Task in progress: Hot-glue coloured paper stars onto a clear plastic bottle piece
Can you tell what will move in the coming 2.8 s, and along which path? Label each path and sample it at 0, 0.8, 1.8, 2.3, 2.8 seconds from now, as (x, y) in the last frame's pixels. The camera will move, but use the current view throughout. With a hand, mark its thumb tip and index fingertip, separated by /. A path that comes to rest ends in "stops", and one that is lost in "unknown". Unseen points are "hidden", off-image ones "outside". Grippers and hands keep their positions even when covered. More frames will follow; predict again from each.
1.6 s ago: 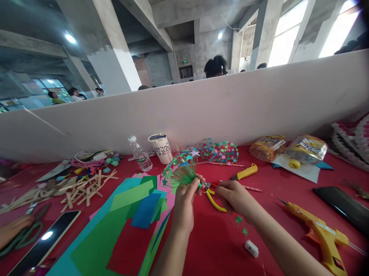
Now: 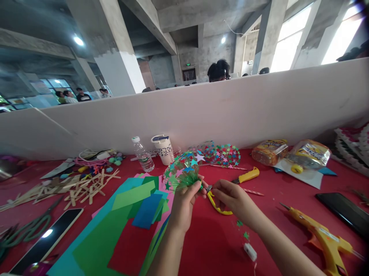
green plastic bottle top with paper stars: (186, 173) (188, 178) hidden hidden (217, 205)
left hand: (201, 182)/(204, 180) (202, 186)/(206, 190) unknown
right hand: (211, 189)/(216, 197) (210, 193)/(212, 199) (217, 194)/(217, 196) (233, 187)/(227, 192) (233, 182)/(225, 182)

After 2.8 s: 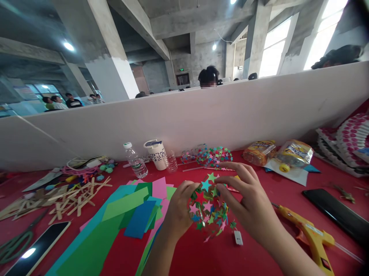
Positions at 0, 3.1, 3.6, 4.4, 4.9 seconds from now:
green plastic bottle top with paper stars: (209, 209) hidden hidden (222, 205) (214, 222)
small white battery box with light wire: (238, 238) hidden hidden (247, 236) hidden
right hand: (221, 185)/(215, 186) (268, 178)/(264, 182) (288, 193)/(287, 196) (353, 145)/(364, 151) unknown

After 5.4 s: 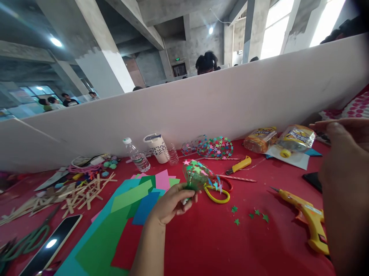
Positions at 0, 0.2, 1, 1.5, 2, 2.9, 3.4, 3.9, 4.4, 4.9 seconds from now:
green plastic bottle top with paper stars: (199, 177) (194, 172) (198, 163) (185, 165) (186, 166) (183, 166) (182, 166) (179, 165) (178, 166) (181, 163)
left hand: (195, 193)/(198, 195) (191, 185)/(193, 190) (197, 178)/(204, 181) (195, 177)/(202, 173) (198, 176)/(203, 175) (196, 175)/(198, 176) (194, 176)/(197, 176) (193, 176)/(197, 176) (193, 180)/(198, 175) (196, 179)/(201, 177)

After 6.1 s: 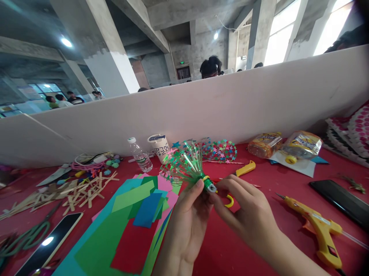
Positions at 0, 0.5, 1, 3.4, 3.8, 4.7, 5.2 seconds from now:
green plastic bottle top with paper stars: (187, 164) (186, 167) (186, 168) (188, 169) (178, 166) (179, 163) (175, 163)
small white battery box with light wire: (212, 189) (213, 187) (213, 188) (214, 206) (203, 184) (197, 187) (196, 190)
yellow hot glue gun: (317, 222) (317, 222) (317, 222) hidden (300, 180) (267, 193) (260, 212)
left hand: (203, 180)/(208, 180) (205, 180)/(207, 179) (204, 183)/(207, 182) (202, 195)/(208, 184) (191, 179)/(196, 177) (187, 180)/(193, 175) (186, 179)/(191, 176)

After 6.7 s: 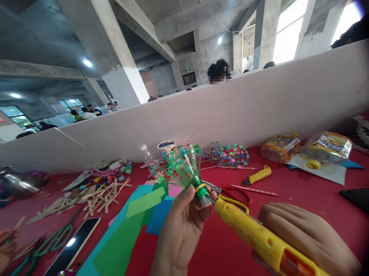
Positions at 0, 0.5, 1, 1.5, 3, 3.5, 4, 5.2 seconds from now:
green plastic bottle top with paper stars: (186, 168) (186, 168) (186, 167) (186, 168) (189, 170) (174, 166) (189, 168) (209, 175)
small white battery box with light wire: (206, 201) (205, 201) (205, 201) (205, 201) (209, 205) (193, 190) (211, 195) (239, 205)
yellow hot glue gun: (265, 242) (263, 244) (264, 244) (264, 245) (276, 214) (263, 216) (244, 253) (244, 253)
left hand: (196, 186)/(203, 186) (196, 185)/(204, 186) (196, 186)/(204, 186) (196, 187)/(203, 187) (202, 189)/(203, 193) (185, 181)/(188, 180) (201, 185)/(202, 186) (228, 193)/(233, 194)
right hand: (261, 238)/(270, 250) (259, 242)/(272, 251) (262, 241)/(271, 252) (280, 249)/(276, 257) (266, 229)/(254, 218) (268, 234)/(252, 217) unknown

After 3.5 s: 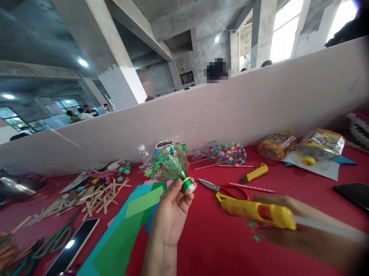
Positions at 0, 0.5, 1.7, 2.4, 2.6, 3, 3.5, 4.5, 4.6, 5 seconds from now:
green plastic bottle top with paper stars: (172, 166) (186, 167) (207, 173) (206, 173) (205, 174) (204, 174) (203, 175) (207, 177) stops
small white battery box with light wire: (191, 189) (208, 193) (236, 202) (235, 198) (234, 197) (233, 200) (234, 199) (237, 203) (237, 203) (240, 206)
yellow hot glue gun: (259, 212) (241, 248) stops
left hand: (183, 180)/(186, 178) (199, 183)/(199, 184) (225, 190)/(230, 191) (224, 190)/(228, 192) (222, 189)/(224, 188) (220, 190)/(224, 189) (219, 191)/(222, 190) (221, 195)/(227, 195) (221, 195)/(227, 195) (224, 196)/(227, 194)

